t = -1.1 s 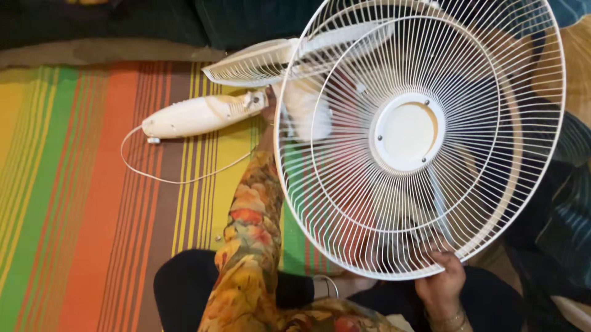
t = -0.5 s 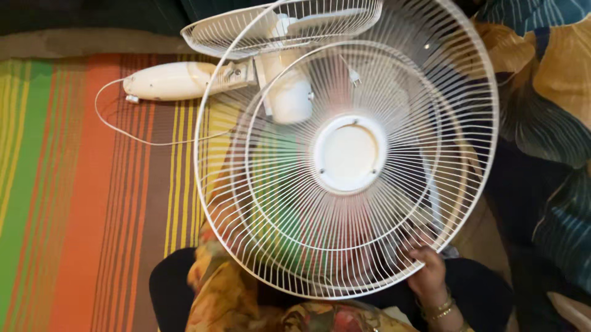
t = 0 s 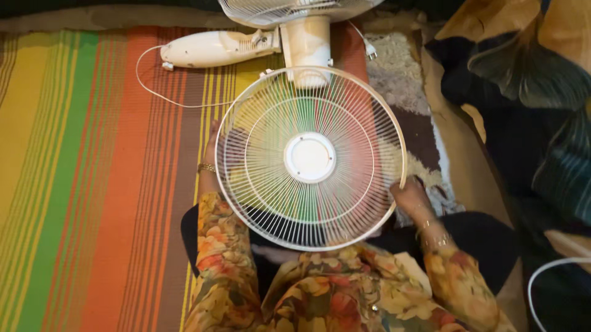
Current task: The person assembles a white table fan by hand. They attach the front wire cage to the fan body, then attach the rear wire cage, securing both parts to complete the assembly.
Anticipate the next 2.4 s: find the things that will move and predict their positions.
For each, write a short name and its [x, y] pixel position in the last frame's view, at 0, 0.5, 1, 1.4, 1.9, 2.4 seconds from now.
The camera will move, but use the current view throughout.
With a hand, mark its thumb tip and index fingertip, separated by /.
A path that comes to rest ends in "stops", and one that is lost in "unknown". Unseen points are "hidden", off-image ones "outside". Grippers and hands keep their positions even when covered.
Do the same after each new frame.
round white wire fan cage: [310, 158] [317, 156] [314, 161] [319, 162] [325, 156] [327, 160]
left hand: [210, 122]/[241, 129] [231, 137]/[235, 138] [223, 142]/[221, 151] [226, 145]/[220, 152] [238, 140]/[229, 142] [243, 145]/[237, 147]
right hand: [394, 186]/[396, 189] [399, 144]/[408, 145] [405, 134]/[408, 127] [411, 131]/[412, 128] [409, 131]/[416, 132] [409, 135]/[414, 137]

